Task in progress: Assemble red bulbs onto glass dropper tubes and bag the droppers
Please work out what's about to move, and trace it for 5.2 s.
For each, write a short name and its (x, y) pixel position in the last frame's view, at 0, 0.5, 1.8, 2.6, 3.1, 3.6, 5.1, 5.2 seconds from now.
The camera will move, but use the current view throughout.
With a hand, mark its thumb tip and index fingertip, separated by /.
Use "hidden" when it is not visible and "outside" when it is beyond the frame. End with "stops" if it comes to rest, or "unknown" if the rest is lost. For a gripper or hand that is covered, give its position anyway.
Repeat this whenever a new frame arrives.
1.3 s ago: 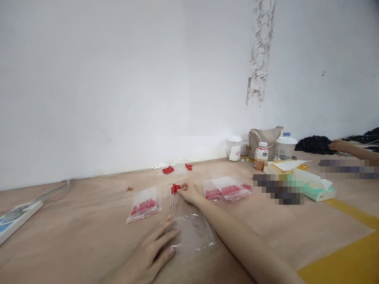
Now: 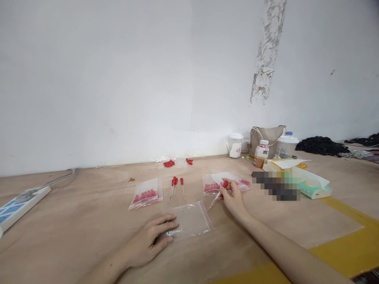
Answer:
red-bulb glass dropper: (219, 192) (207, 205) (191, 221) (193, 226) stops
red-bulb glass dropper: (182, 186) (182, 186) (182, 186) (182, 186) (189, 180) (220, 194) (192, 222) (192, 222)
right hand: (220, 187)/(222, 180) (211, 198)/(214, 196) (198, 215)/(195, 214) (201, 194)/(198, 193) (189, 182)/(192, 171) (217, 189)/(224, 182) (208, 200)/(207, 199) (195, 196)/(195, 195)

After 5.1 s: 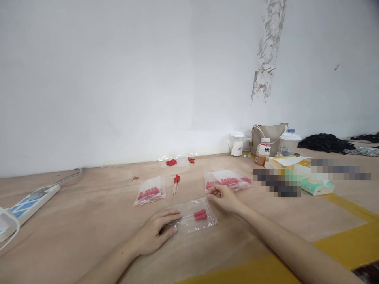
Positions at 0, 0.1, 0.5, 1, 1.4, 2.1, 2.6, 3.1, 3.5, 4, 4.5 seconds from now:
clear zip bag: (192, 216) (193, 217) (186, 221) (190, 219) (193, 217) stops
red-bulb glass dropper: (178, 184) (178, 184) (175, 183) (192, 182) (208, 180) (217, 194) (205, 206) (194, 213) (194, 210) stops
red-bulb glass dropper: (176, 184) (176, 184) (186, 182) (198, 181) (201, 184) (201, 184) (201, 184) (201, 184) (201, 184) (212, 187) (224, 189)
red-bulb glass dropper: (174, 185) (174, 185) (185, 182) (196, 178) stops
right hand: (209, 196)/(209, 196) (197, 193)/(197, 192) (175, 184)/(179, 176) (199, 182)/(198, 176) (207, 178)/(208, 166) (216, 190)/(222, 186) (211, 204)/(211, 203) (208, 203)/(205, 199) (206, 185)/(205, 182) (200, 177)/(202, 171) (226, 181)/(228, 179)

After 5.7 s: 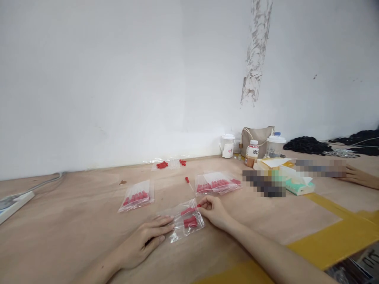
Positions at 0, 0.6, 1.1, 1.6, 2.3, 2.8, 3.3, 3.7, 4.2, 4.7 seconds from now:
red-bulb glass dropper: (191, 209) (181, 215) hidden hidden hidden hidden hidden hidden hidden hidden
red-bulb glass dropper: (189, 184) (189, 184) (185, 180) (211, 185) (203, 200) (185, 211) (182, 215) (182, 212) (180, 213) hidden
left hand: (165, 237)/(177, 227) (164, 239)/(176, 225) (161, 239)/(171, 223) (162, 238)/(171, 220) (162, 238)/(170, 220) (162, 238)/(171, 215) (162, 238)/(171, 215) (162, 237)/(171, 214) (162, 237)/(172, 224) (149, 211)/(152, 202)
right hand: (199, 210)/(200, 208) (200, 197)/(199, 195) (187, 182)/(187, 178) (210, 180)/(215, 171) (207, 194)/(209, 192) (194, 207)/(197, 204) (192, 211)/(188, 209) (190, 209)/(187, 207) (195, 207)/(193, 198) (191, 206)/(195, 208)

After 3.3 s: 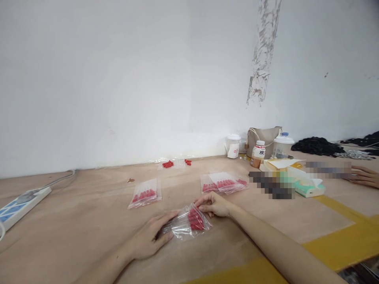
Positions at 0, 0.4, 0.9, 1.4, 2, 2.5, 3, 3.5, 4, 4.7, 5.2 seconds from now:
clear zip bag: (189, 223) (188, 222) (190, 220) (184, 217) (184, 202) (180, 194) stops
left hand: (170, 233)/(179, 212) (170, 233)/(179, 212) (170, 233)/(179, 221) (157, 208)/(160, 200) (169, 222)/(174, 209) (172, 205)/(177, 203) (171, 206)/(175, 205) (171, 203)/(172, 205) (171, 204)/(174, 202) (170, 204)/(173, 205) (175, 206)/(180, 204)
right hand: (199, 209)/(195, 208) (197, 207)/(193, 205) (201, 206)/(199, 197) (197, 204)/(201, 207) (203, 208)/(202, 203) (194, 198)/(192, 200) (196, 198)/(191, 199) (192, 199)/(191, 200) (176, 201)/(178, 202) (181, 202)/(181, 202) (182, 204)/(181, 204)

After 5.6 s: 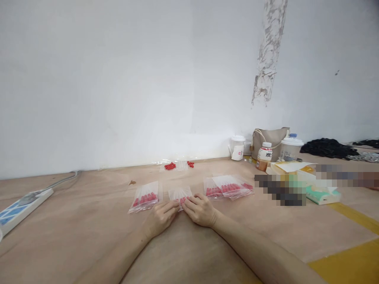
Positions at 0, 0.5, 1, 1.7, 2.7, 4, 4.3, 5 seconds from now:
clear zip bag: (181, 198) (180, 197) (177, 198) (177, 199) (121, 200) (114, 212) stops
zip bag of red droppers: (145, 197) (145, 197) (145, 197) (145, 197) (145, 197) (186, 194) stops
left hand: (177, 210)/(180, 210) (175, 209)/(181, 207) (177, 211)/(182, 210) (175, 211)/(177, 211) (122, 199)/(123, 193) (180, 197)/(182, 201) (175, 204)/(180, 201) (180, 205)/(183, 205)
right hand: (185, 208)/(185, 207) (192, 203)/(191, 204) (191, 207)/(190, 208) (195, 207)/(193, 209) (191, 211)/(191, 213) (197, 199)/(195, 196) (196, 200)/(197, 204) (196, 202)/(197, 206)

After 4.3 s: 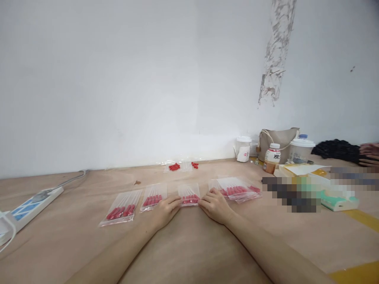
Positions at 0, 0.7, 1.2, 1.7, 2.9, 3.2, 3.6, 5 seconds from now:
zip bag of red droppers: (189, 196) (188, 197) (186, 197) (189, 196) (141, 203) (127, 205) stops
zip bag of red droppers: (154, 197) (154, 197) (154, 197) (154, 197) (154, 197) (155, 195) (181, 193) (189, 196)
left hand: (180, 206)/(184, 202) (184, 206)/(187, 206) (188, 210)/(187, 213) (176, 205)/(177, 208) unknown
right hand: (201, 202)/(201, 206) (201, 204)/(201, 208) (194, 207)/(194, 211) (205, 202)/(201, 204) (200, 209)/(197, 206) (200, 209)/(198, 208) (202, 205)/(200, 205) (200, 202)/(199, 205)

